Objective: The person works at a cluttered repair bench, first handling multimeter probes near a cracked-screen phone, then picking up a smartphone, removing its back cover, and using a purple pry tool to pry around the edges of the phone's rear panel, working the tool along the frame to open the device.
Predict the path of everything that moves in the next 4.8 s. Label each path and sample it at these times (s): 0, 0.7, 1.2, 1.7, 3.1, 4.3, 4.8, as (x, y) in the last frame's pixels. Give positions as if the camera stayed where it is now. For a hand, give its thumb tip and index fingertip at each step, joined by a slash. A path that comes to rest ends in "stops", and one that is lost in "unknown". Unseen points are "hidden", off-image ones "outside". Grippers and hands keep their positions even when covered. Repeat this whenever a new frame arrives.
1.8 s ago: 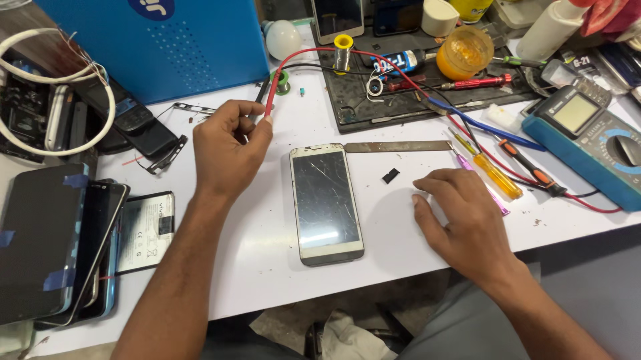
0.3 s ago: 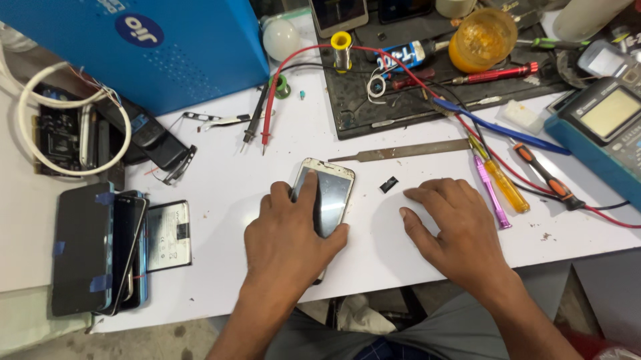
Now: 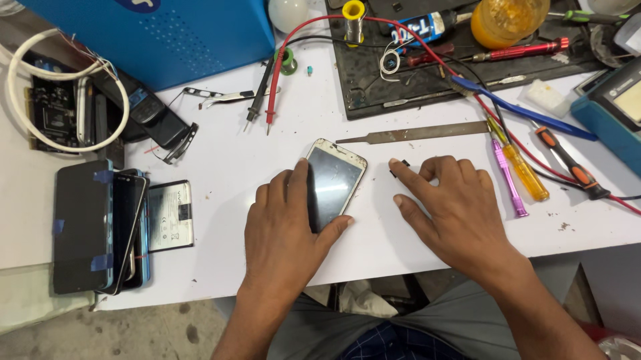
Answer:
smartphone with cracked screen: (320, 200) (326, 193) (331, 192) (325, 189) (336, 183) (320, 174) (324, 173)
black phone back cover: hidden hidden hidden hidden (341, 182) (324, 172) (328, 171)
small black plastic piece: (399, 168) (404, 162) (422, 126) (439, 93) stops
left hand: (349, 222)/(298, 161) (351, 224)/(303, 166) (352, 222)/(309, 167) (336, 208)/(313, 162) (355, 204)/(333, 159) (330, 184)/(324, 158) (338, 182)/(324, 157)
right hand: (400, 202)/(396, 166) (397, 171)/(403, 159) (459, 190)/(466, 185) (464, 202)/(469, 188) (366, 231)/(359, 208) (406, 210)/(403, 184) (366, 235)/(358, 202)

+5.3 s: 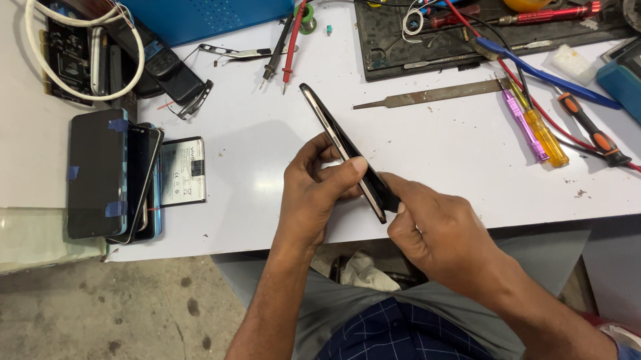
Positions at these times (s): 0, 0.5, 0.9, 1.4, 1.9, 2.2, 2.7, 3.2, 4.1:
smartphone with cracked screen: (344, 153) (336, 154) (339, 159) (340, 158) (335, 160) (331, 158) (322, 164) (319, 161) (325, 161)
black phone back cover: (356, 153) (344, 152) (349, 156) (390, 129) (394, 123) (390, 123) (400, 119) (471, 71) (448, 31)
large black printed label: hidden hidden hidden (343, 158) (339, 160) (335, 158) (326, 162) (322, 160) (329, 159)
left hand: (360, 163)/(345, 138) (347, 160)/(349, 145) (346, 164)/(358, 156) (340, 160)/(360, 154) (333, 167)/(355, 149) (328, 165)/(353, 150) (315, 168)/(340, 146) (305, 165)/(332, 142) (311, 166)/(339, 142)
right hand: (393, 210)/(381, 175) (380, 224)/(379, 181) (379, 225)/(378, 180) (426, 183)/(420, 188) (444, 164)/(421, 170) (441, 157)/(418, 169) (452, 147)/(430, 162) (527, 107)/(505, 128) (509, 61)/(505, 65)

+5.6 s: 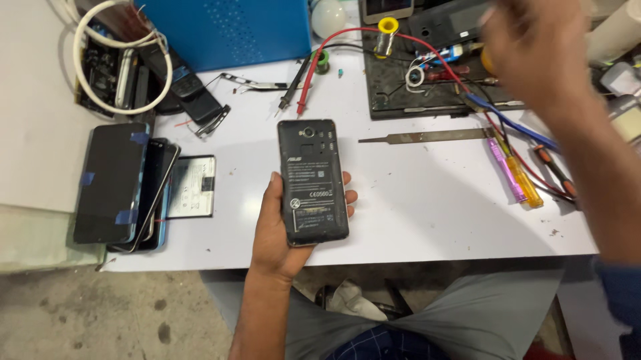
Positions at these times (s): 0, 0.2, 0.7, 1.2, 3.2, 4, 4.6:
smartphone with cracked screen: (314, 182) (319, 179) (324, 181) (328, 185) (313, 187) stops
large black printed label: (311, 181) (318, 180) (322, 193) (357, 175) hidden hidden hidden
left hand: (274, 175)/(325, 160) (283, 177)/(332, 164) (301, 181)/(332, 173) (318, 190)/(328, 170) (288, 186)/(320, 171) (273, 184)/(325, 162) (282, 187)/(325, 164)
right hand: (485, 16)/outside (362, 155)/(354, 128) (311, 165)/(332, 178) (365, 143)/(360, 159) outside/(559, 8) (319, 241)/(339, 220) (337, 235)/(338, 221)

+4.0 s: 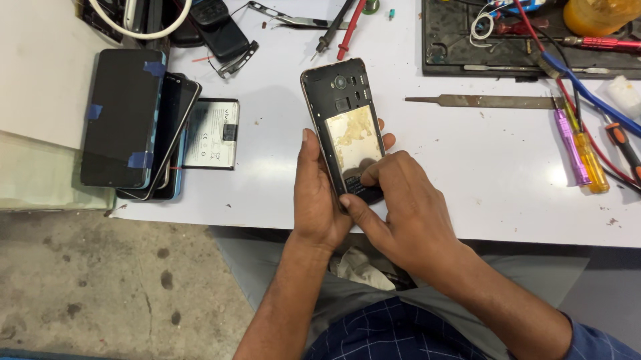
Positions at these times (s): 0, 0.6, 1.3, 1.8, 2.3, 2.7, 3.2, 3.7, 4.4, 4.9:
smartphone with cracked screen: (348, 133) (346, 137) (340, 149) (340, 148) (331, 151) (335, 151) (328, 152) (334, 151) (328, 156) (327, 153)
torn black label scrap: (361, 184) (362, 188) (367, 194) (366, 199) (362, 197) (364, 200) (360, 204) (357, 196) (420, 176) hidden
left hand: (302, 133)/(361, 115) (314, 138)/(361, 117) (329, 158)/(347, 123) (334, 164)/(349, 127) (316, 160)/(345, 133) (325, 169)/(345, 133) (305, 161)/(348, 135) (311, 163)/(347, 137) (285, 154)/(342, 123) (285, 149)/(338, 116)
right hand: (346, 201)/(370, 181) (368, 196)/(371, 182) (370, 222)/(371, 205) (367, 226)/(375, 216) (363, 229)/(365, 210) (364, 231)/(368, 219) (381, 204)/(380, 200) (360, 212)/(364, 205) (449, 171)/(429, 169) outside

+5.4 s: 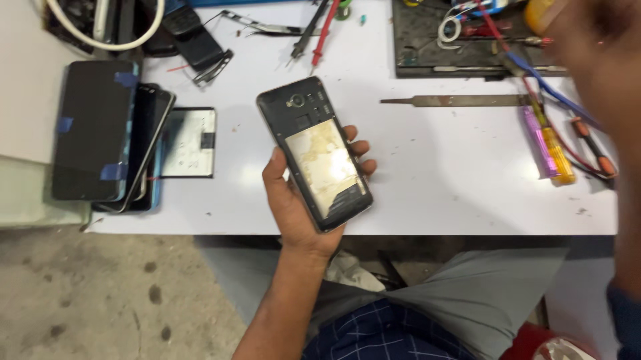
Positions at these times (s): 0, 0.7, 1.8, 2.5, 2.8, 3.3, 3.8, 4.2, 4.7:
smartphone with cracked screen: (314, 154) (310, 154) (313, 62) (331, 66) (321, 63) (312, 57) (320, 56) (313, 51) (326, 51)
small black label strip: (345, 198) (341, 204) (342, 115) (354, 116) (348, 115) (345, 115) (355, 119) (354, 109) (363, 105)
left hand: (272, 151)/(330, 120) (282, 165)/(330, 134) (292, 47)/(339, 29) (311, 45)/(356, 32) (305, 41)/(349, 28) (308, 41)/(330, 38) (305, 38)/(345, 21) (291, 31)/(340, 6) (345, 52)/(365, 32)

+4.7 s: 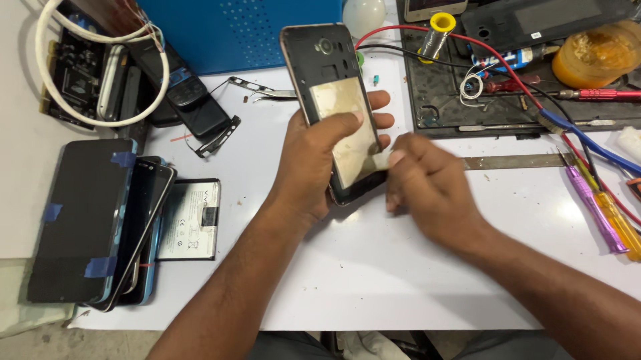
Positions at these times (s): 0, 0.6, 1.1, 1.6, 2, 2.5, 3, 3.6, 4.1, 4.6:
smartphone with cracked screen: (335, 113) (343, 111) (346, 103) (382, 154) (380, 203) (382, 221) stops
purple precision screwdriver: (594, 204) (594, 204) (594, 204) (594, 204) (594, 204) (594, 204) (594, 204) (583, 200) (595, 160) (531, 70)
small black label strip: (377, 163) outside (569, 11) hidden hidden hidden hidden hidden hidden hidden
left hand: (356, 116)/(374, 92) (357, 115)/(376, 81) (333, 81)/(370, 84) (338, 84)/(349, 98) (359, 174)/(340, 171) (359, 197)/(335, 185) (357, 195)/(326, 184) (364, 154)/(338, 156) (359, 146)/(350, 141) (403, 241)/(399, 170)
right hand: (395, 157)/(396, 177) (630, 19)/(591, 40) (565, 30)/(523, 63) (414, 148)/(403, 153) (407, 184)/(413, 175) (396, 175)/(400, 168) (396, 148)/(403, 144) (573, 207)/(613, 204) (588, 190)/(612, 190) (542, 33)/(519, 63)

